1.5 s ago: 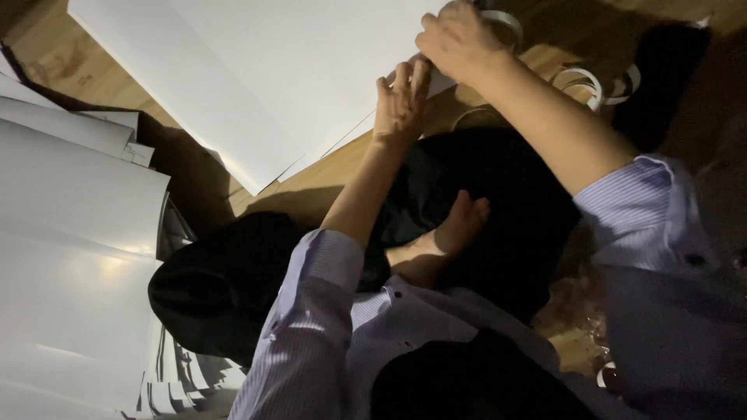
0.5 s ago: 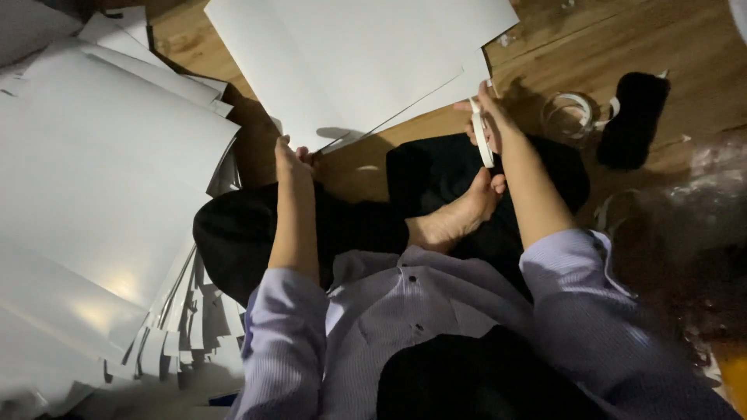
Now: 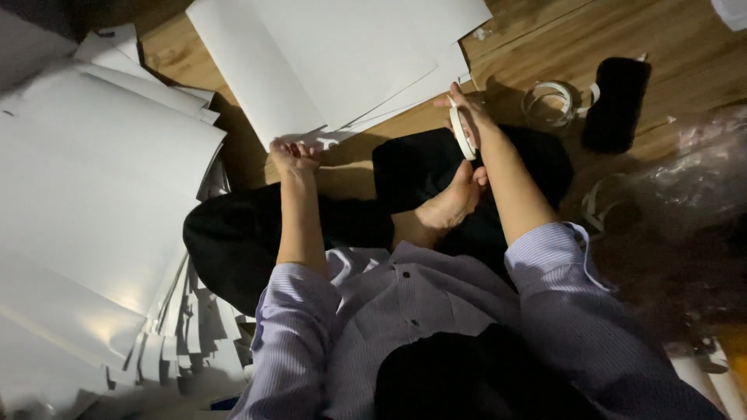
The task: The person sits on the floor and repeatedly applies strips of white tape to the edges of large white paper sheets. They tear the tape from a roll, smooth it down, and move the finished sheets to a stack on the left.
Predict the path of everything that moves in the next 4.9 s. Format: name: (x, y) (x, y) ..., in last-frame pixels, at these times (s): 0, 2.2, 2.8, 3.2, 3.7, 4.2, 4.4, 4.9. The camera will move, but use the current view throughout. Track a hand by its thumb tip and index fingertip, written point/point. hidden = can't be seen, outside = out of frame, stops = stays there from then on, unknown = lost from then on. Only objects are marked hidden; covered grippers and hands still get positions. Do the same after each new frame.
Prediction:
white tape roll: (462, 129) (438, 126) (409, 109) (334, 141) (322, 145) stops
large white paper sheet: (327, 49) (76, 185) stops
large white paper sheet: (411, 96) (411, 96) (339, 57) (317, 57) stops
left hand: (278, 138)/(290, 145) (162, 164)/(164, 154) (295, 117)/(290, 121) (292, 150)/(283, 139) (312, 179)/(304, 150) (314, 180)/(304, 151) (314, 179)/(303, 150) (310, 175)/(301, 150)
right hand: (453, 84)/(437, 102) (429, 82)/(437, 76) (401, 72)/(401, 76) (309, 125)/(310, 123) (298, 125)/(299, 125) stops

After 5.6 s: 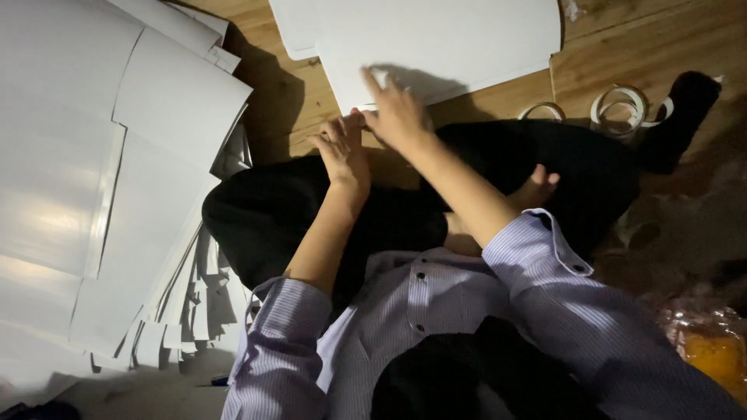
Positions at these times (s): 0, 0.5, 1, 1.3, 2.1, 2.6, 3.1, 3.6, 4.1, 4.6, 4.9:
white tape roll: (383, 84) (465, 111) (457, 112) (456, 113) (432, 122) (454, 123) (487, 105) stops
left hand: (362, 148)/(354, 110) (347, 147)/(356, 108) (348, 147)/(357, 108) (349, 147)/(359, 107) (385, 133)/(383, 84) (418, 138)/(410, 84) (418, 137)/(411, 85) (420, 132)/(413, 86) (419, 138)/(415, 87) stops
right hand: (365, 109)/(371, 80) (432, 84)/(439, 86) (432, 81)/(438, 83) (433, 82)/(440, 83) (414, 86)/(420, 90) (420, 93)/(423, 81) (463, 74)/(469, 74) (471, 70)/(479, 74) stops

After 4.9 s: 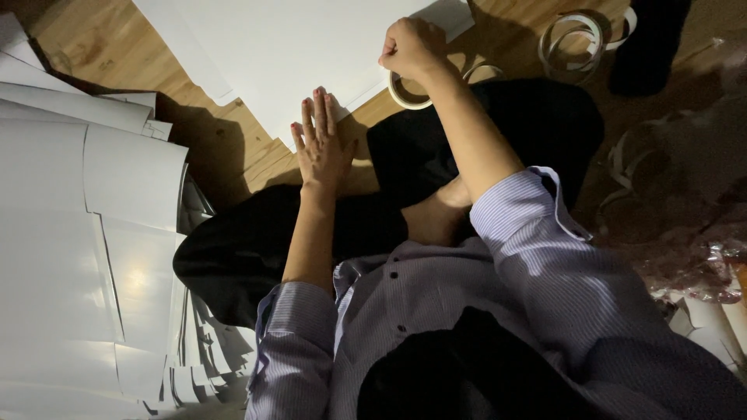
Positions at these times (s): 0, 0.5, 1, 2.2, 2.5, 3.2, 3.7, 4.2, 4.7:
white tape roll: (412, 87) (394, 96) (473, 47) (472, 49) (476, 49) (471, 54) (471, 53) (463, 55) (469, 57)
left hand: (357, 141)/(327, 96) (383, 105)/(359, 64) (393, 107)/(361, 62) (393, 106)/(364, 61) (392, 105)/(367, 61) (391, 108)/(367, 62) (393, 107)/(365, 62) (428, 79)/(425, 31) (428, 74)/(435, 29)
right hand: (382, 58)/(388, 61) (367, 68)/(369, 68) (431, 30)/(446, 31) (451, 16)/(456, 14) (452, 16)/(465, 25) (449, 19)/(456, 24) (452, 15)/(463, 18) (442, 16)/(442, 21) (441, 20)/(440, 16)

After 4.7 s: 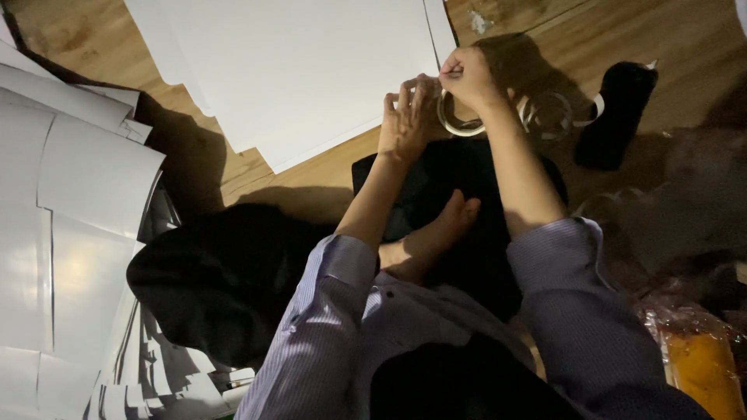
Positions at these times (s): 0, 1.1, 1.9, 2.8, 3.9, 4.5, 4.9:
white tape roll: (462, 112) (495, 55) (505, 166) (468, 150) (386, 207) (381, 318) (413, 258)
large white paper sheet: (292, 64) (292, 64) (298, 42) (237, 16) (259, 75) stops
left hand: (422, 120)/(435, 81) (433, 113)/(440, 81) (283, 150)/(255, 153) (194, 114)/(197, 118) (342, 230)/(328, 211) (338, 297)/(342, 301) (323, 233)/(293, 218)
right hand: (441, 74)/(441, 71) (442, 76)/(446, 76) (548, 111)/(488, 116) (526, 90)/(471, 91) (379, 212)/(367, 198) (362, 325)/(359, 318) (399, 227)/(399, 225)

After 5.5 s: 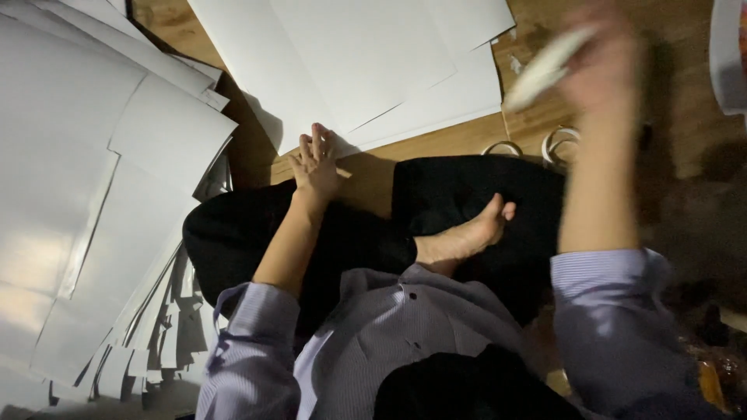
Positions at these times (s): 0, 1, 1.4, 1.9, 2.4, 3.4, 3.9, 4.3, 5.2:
white tape roll: (546, 70) (384, 133) (385, 132) (384, 132) (385, 132) (385, 139) (396, 126) (447, 85) (487, 72)
left hand: (347, 178)/(330, 132) (343, 170)/(335, 133) (342, 173)/(336, 133) (350, 179)/(337, 132) (351, 179)/(336, 131) (339, 154)/(338, 128) (348, 170)/(337, 130) (349, 171)/(342, 128) (356, 175)/(344, 124)
right hand: (606, 26)/(593, 22) (349, 120)/(354, 121) (349, 118)/(354, 119) (349, 118)/(356, 121) (350, 117)/(356, 119) (357, 120)/(360, 122) (356, 116)/(357, 119) (413, 82)/(420, 80) (465, 61)/(464, 60)

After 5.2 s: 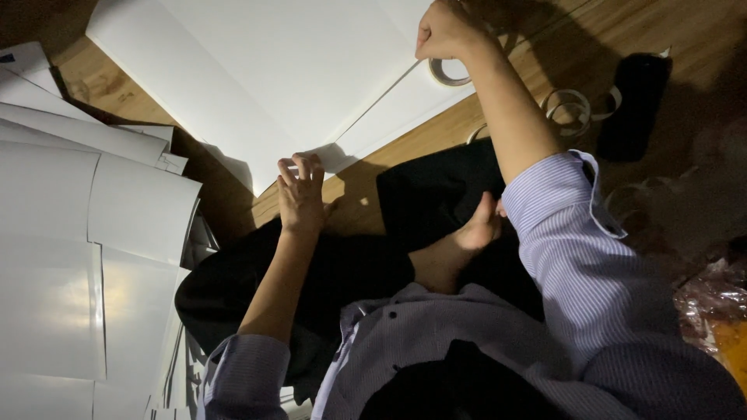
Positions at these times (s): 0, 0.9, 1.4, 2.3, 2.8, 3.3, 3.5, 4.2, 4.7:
white tape roll: (452, 64) (450, 74) (449, 74) (439, 123) (466, 47) (449, 169) (447, 171) (487, 253) (443, 312)
large white paper sheet: (268, 70) (268, 70) (268, 70) (268, 70) (268, 70) (268, 70) (321, 94) (170, 241) (46, 362)
left hand: (338, 205)/(311, 158) (335, 206)/(312, 160) (336, 207)/(313, 160) (411, 143)/(408, 101) (414, 137)/(407, 106) (260, 197)/(259, 194) (236, 178)/(254, 180) unknown
right hand: (423, 58)/(421, 57) (419, 58)/(420, 56) (426, 55)/(421, 58) (415, 98)/(410, 99) (423, 80)/(415, 68) (393, 133)/(410, 99) (401, 132)/(417, 103) (482, 200)/(474, 188) (441, 243)/(397, 248)

